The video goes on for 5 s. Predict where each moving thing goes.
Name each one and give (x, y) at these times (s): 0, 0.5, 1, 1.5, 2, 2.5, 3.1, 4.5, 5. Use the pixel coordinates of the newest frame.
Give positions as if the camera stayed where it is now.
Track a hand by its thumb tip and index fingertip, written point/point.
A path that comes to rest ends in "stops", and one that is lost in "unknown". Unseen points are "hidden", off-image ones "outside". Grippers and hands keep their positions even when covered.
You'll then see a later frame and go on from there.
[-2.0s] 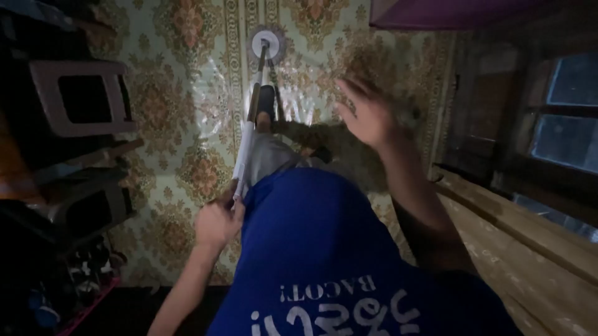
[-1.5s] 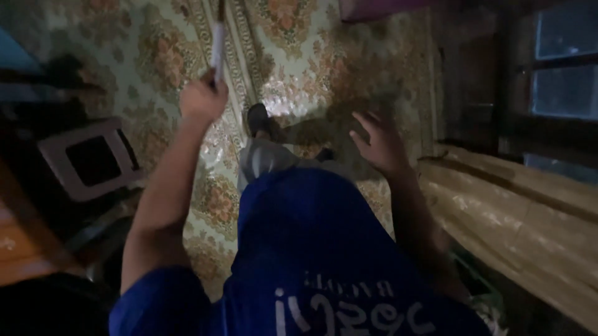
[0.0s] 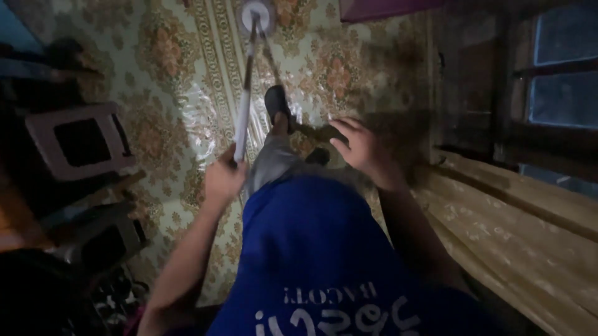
spin mop with white handle and round head: (248, 79) (256, 37) (263, 39) (265, 119) (332, 21) (346, 14) (325, 79) (243, 121) (259, 22)
left hand: (243, 160)/(232, 143) (262, 57)/(252, 49) (252, 118)/(245, 103) (243, 211)/(237, 188) (319, 88)/(307, 80) (340, 83)/(330, 77) (329, 169)/(327, 145) (161, 213)/(166, 191) (165, 205)/(162, 185)
right hand: (332, 139)/(332, 119) (366, 168)/(374, 154) (350, 154)/(354, 137) (324, 144)/(324, 123) (387, 157)/(391, 142) (407, 168)/(409, 151) (332, 154)/(328, 142) (278, 198)/(287, 181) (279, 76)/(289, 66)

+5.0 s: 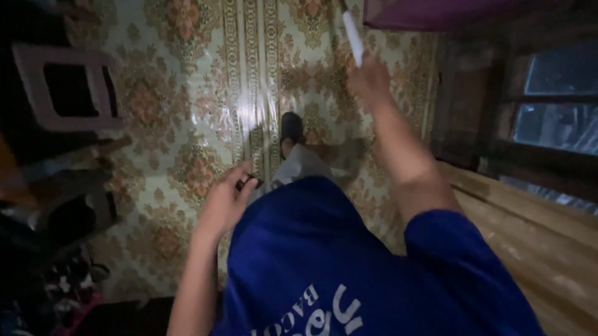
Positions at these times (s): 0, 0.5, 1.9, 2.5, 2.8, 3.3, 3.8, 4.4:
spin mop with white handle and round head: (345, 9) (346, 11) outside (315, 8) (303, 78) (296, 74) (341, 2) (306, 36)
left hand: (254, 181)/(249, 160) (262, 185)/(254, 164) (226, 165)/(219, 145) (238, 160)/(236, 136) (236, 163)/(237, 138) (235, 175)/(242, 147) (218, 168)/(215, 140) (220, 166)/(223, 138)
right hand: (354, 66)/(363, 57) (360, 80)/(366, 58) (336, 0)/outside (323, 87)/(329, 69) (342, 154)/(347, 133) (325, 149)/(330, 135) (341, 43)/(352, 43) (326, 114)/(333, 92)

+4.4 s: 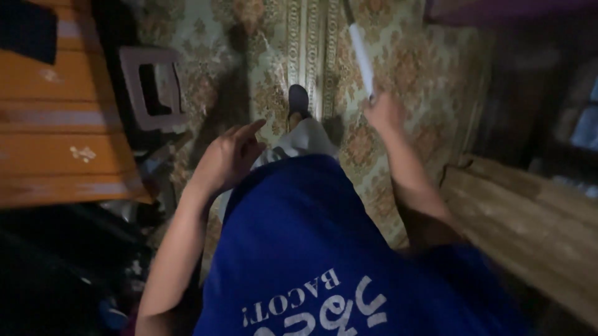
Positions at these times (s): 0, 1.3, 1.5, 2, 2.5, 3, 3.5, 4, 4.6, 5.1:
spin mop with white handle and round head: (350, 19) (367, 3) (353, 10) (298, 103) (270, 39) outside (235, 60) (142, 104) (151, 108) (171, 69)
left hand: (261, 149)/(264, 120) (240, 161)/(237, 134) (245, 164)/(242, 140) (231, 153)/(239, 126) (213, 160)/(219, 133) (197, 176)/(193, 153) (194, 180)/(194, 156) (159, 180)/(155, 158) (153, 187)/(146, 167) (183, 154)/(184, 146)
right hand: (365, 102)/(374, 79) (360, 16)/(371, 3) (352, 47)/(361, 36) (339, 191)/(338, 164) (298, 118)/(304, 94) (289, 18)/(294, 2) (256, 137)/(265, 108) (177, 185)/(177, 160) (237, 144)/(238, 124) (281, 139)/(286, 119)

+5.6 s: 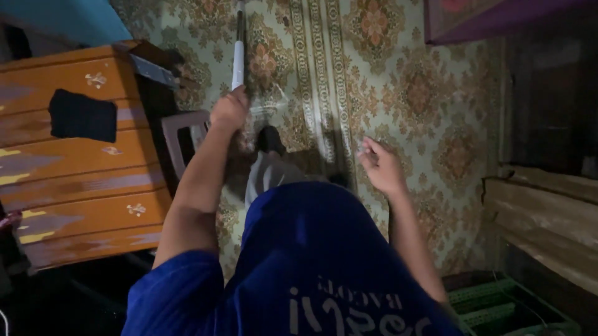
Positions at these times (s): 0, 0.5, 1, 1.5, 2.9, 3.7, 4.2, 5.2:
spin mop with white handle and round head: (239, 35) (248, 84) (255, 101) (241, 36) (274, 74) (248, 44) (272, 94) (233, 36)
left hand: (243, 93)/(242, 85) (270, 156)/(264, 146) (285, 190)/(281, 174) (248, 78)/(250, 72) (306, 149)/(306, 143) (267, 115)/(269, 106) (337, 166)/(331, 150) (240, 46)/(235, 33)
right hand: (361, 154)/(365, 138) (346, 152)/(348, 137) (342, 159)/(344, 144) (359, 162)/(364, 146) (356, 162)/(356, 148) (354, 157)/(356, 142) (360, 161)/(366, 147) (365, 157)/(369, 142)

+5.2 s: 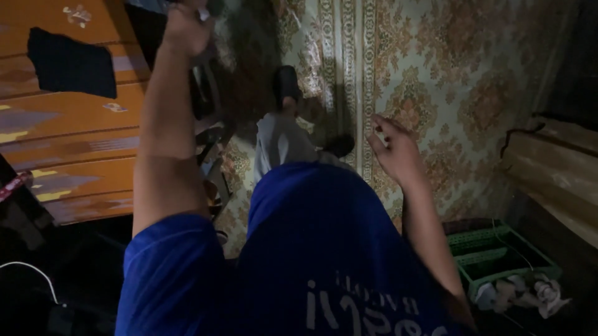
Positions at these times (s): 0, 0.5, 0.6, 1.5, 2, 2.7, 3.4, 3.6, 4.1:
spin mop with white handle and round head: (202, 9) (243, 51) (251, 63) (173, 11) (167, 35) (214, 117) outside outside (229, 97)
left hand: (212, 20)/(204, 5) (312, 121)/(309, 110) (331, 132)/(324, 115) (176, 18)/(180, 18) (201, 95)/(182, 81) (229, 209)/(211, 189) outside (211, 38)/(199, 28) (238, 185)/(228, 167)
right hand: (370, 135)/(375, 115) (361, 132)/(365, 114) (361, 132)/(365, 113) (364, 120)/(368, 101) (353, 120)/(355, 101) (319, 122)/(317, 104) (368, 127)/(372, 109) (359, 120)/(362, 101) (336, 117)/(334, 100)

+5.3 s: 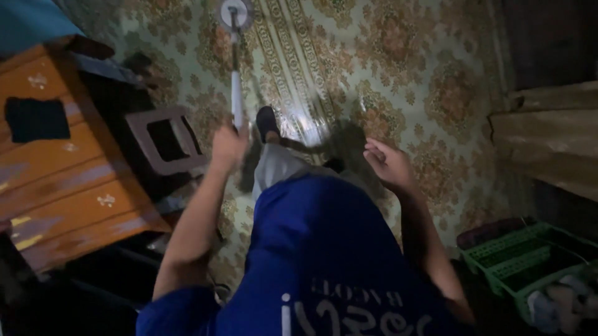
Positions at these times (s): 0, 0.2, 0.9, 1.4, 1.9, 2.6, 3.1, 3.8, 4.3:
spin mop with white handle and round head: (235, 63) (246, 107) (265, 29) (263, 17) (265, 75) (265, 57) (256, 16) (284, 107) (295, 78)
left hand: (245, 127)/(235, 124) (252, 182)/(241, 165) (275, 97)/(264, 83) (274, 47)/(263, 31) (266, 160)/(257, 143) (271, 133)/(262, 116) (267, 26)/(258, 25) (284, 193)/(276, 169) (297, 160)/(287, 141)
right hand: (366, 153)/(368, 137) (354, 138)/(355, 119) (411, 161)/(412, 149) (426, 153)/(429, 138) (387, 124)/(384, 107) (392, 138)/(392, 122) (409, 151)/(412, 139) (393, 141)/(393, 124) (408, 151)/(408, 133)

